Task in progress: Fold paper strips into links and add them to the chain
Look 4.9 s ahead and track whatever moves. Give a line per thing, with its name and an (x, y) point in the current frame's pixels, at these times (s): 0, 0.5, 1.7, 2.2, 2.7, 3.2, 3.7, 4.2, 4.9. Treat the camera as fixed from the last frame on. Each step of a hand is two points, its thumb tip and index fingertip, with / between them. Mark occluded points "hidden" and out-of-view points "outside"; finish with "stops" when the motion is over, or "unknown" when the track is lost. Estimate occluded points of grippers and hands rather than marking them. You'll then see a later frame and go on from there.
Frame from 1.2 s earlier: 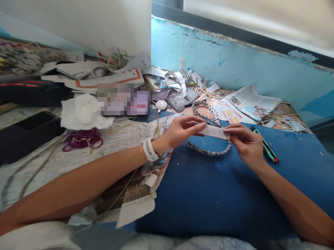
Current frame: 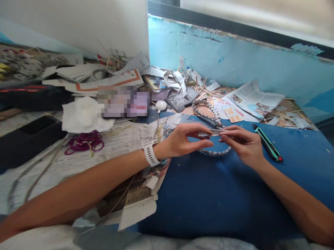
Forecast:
newspaper strip folded into a link: (215, 133) (211, 132) (208, 135) (208, 136) (209, 136) (207, 137) (210, 141) (210, 143) (211, 144)
left hand: (213, 144)/(213, 136) (211, 138)/(207, 130) (149, 93)/(124, 83) (135, 99)/(113, 92) (139, 99)/(117, 87) (204, 143)/(207, 127) (205, 148)/(210, 142) (206, 149)/(209, 146) (206, 148)/(207, 143)
right hand: (223, 140)/(222, 135) (222, 138)/(220, 133) (221, 138)/(220, 133) (221, 138)/(220, 133) (221, 138)/(220, 133) (219, 140)/(218, 135) (220, 145)/(218, 140) (217, 150)/(217, 145) (216, 146)/(222, 142)

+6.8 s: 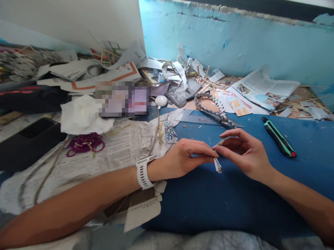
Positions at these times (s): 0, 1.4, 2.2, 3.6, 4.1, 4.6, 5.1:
newspaper strip folded into a link: (217, 157) (217, 147) (217, 147) (212, 147) (212, 142) (211, 147) (208, 140)
left hand: (215, 162)/(221, 160) (215, 157)/(215, 149) (215, 155)/(215, 152) (214, 150)/(212, 143) (214, 149)/(212, 142) (217, 155)/(217, 147) (217, 152)/(211, 141)
right hand: (218, 151)/(222, 140) (221, 151)/(226, 143) (223, 149)/(225, 143) (222, 159)/(212, 158) (219, 157)/(215, 155) (220, 154)/(220, 151) (220, 155)/(229, 154)

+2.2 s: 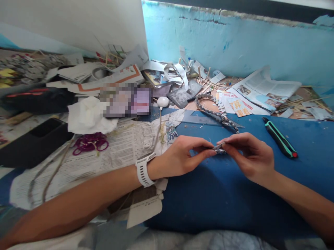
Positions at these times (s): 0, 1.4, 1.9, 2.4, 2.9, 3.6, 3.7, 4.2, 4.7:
newspaper strip folded into a link: (218, 147) (213, 147) (212, 142) (212, 147) (208, 140) (214, 148) (215, 153) (213, 147) (214, 143)
left hand: (215, 154)/(215, 152) (214, 149)/(212, 142) (215, 148)/(213, 142) (217, 154)/(217, 146) (217, 151)/(211, 141) (218, 161)/(214, 146) (218, 165)/(215, 152) (213, 143)/(208, 131) (215, 148)/(214, 142)
right hand: (223, 149)/(225, 143) (222, 158)/(213, 157) (219, 156)/(216, 155) (221, 153)/(220, 150) (220, 155)/(229, 153) (218, 158)/(222, 141) (221, 155)/(221, 142) (223, 158)/(211, 155) (219, 153)/(217, 150)

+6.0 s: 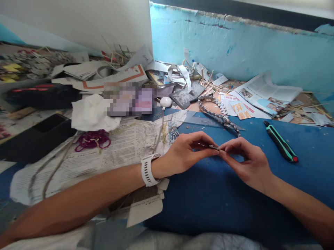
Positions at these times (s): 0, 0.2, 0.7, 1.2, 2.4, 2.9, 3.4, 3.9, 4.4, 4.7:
newspaper strip folded into a link: (215, 148) (215, 147) (218, 148) (215, 149) (221, 151) (215, 153) (218, 159) (221, 158) (220, 156) (219, 156)
left hand: (219, 154)/(217, 148) (218, 152)/(216, 147) (218, 152)/(210, 149) (218, 154)/(212, 152) (220, 163)/(223, 153) (218, 162)/(214, 155) (219, 168)/(208, 162) (220, 166)/(217, 161) (216, 159)/(219, 157) (216, 160)/(217, 158)
right hand: (220, 156)/(224, 153) (220, 156)/(221, 149) (221, 154)/(218, 152) (223, 155)/(221, 155) (224, 154)/(221, 152) (223, 157)/(216, 153) (222, 161)/(219, 159) (224, 162)/(222, 161) (224, 159)/(220, 155) (224, 161)/(218, 159)

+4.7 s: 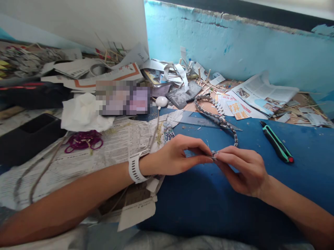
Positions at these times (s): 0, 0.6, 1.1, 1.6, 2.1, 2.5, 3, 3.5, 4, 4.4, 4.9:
newspaper strip folded into a link: (214, 157) (196, 128) (209, 146) (206, 152) (208, 158) (210, 156) (205, 145) (210, 144) (220, 142) (218, 149) (224, 155)
left hand: (211, 162)/(212, 159) (196, 128)/(196, 127) (207, 154)/(212, 143) (209, 155)/(207, 156) (209, 158)/(207, 160) (208, 156)/(210, 157) (205, 150)/(206, 145) (202, 154)/(208, 149) (206, 153)/(210, 149) (210, 160)/(212, 151) (210, 164)/(210, 155)
right hand: (219, 162)/(213, 160) (218, 156)/(204, 147) (211, 157)/(210, 152) (212, 163)/(210, 155) (213, 165)/(208, 161) (215, 164)/(212, 159) (213, 155)/(210, 142) (220, 149)/(211, 142) (220, 148)/(216, 140) (215, 159)/(213, 146) (219, 163)/(218, 154)

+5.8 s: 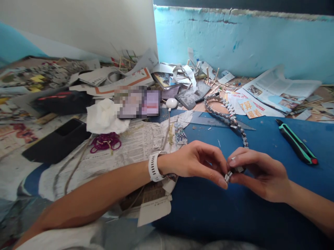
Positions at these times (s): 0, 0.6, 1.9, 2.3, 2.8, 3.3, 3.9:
newspaper strip folded into a link: (240, 169) hidden (238, 172) (239, 166) (238, 162) (239, 169) (238, 168)
left hand: (226, 190)/(225, 177) (223, 200)/(218, 190) (221, 181)/(222, 180) (218, 169)/(224, 169) (213, 159)/(224, 164) (216, 159)/(227, 160) (222, 159)/(223, 153)
right hand: (232, 181)/(232, 167) (231, 189)/(228, 181) (231, 181)/(228, 171) (233, 172)/(229, 164) (234, 166)/(229, 158) (245, 180)/(230, 177) (244, 179)/(230, 173)

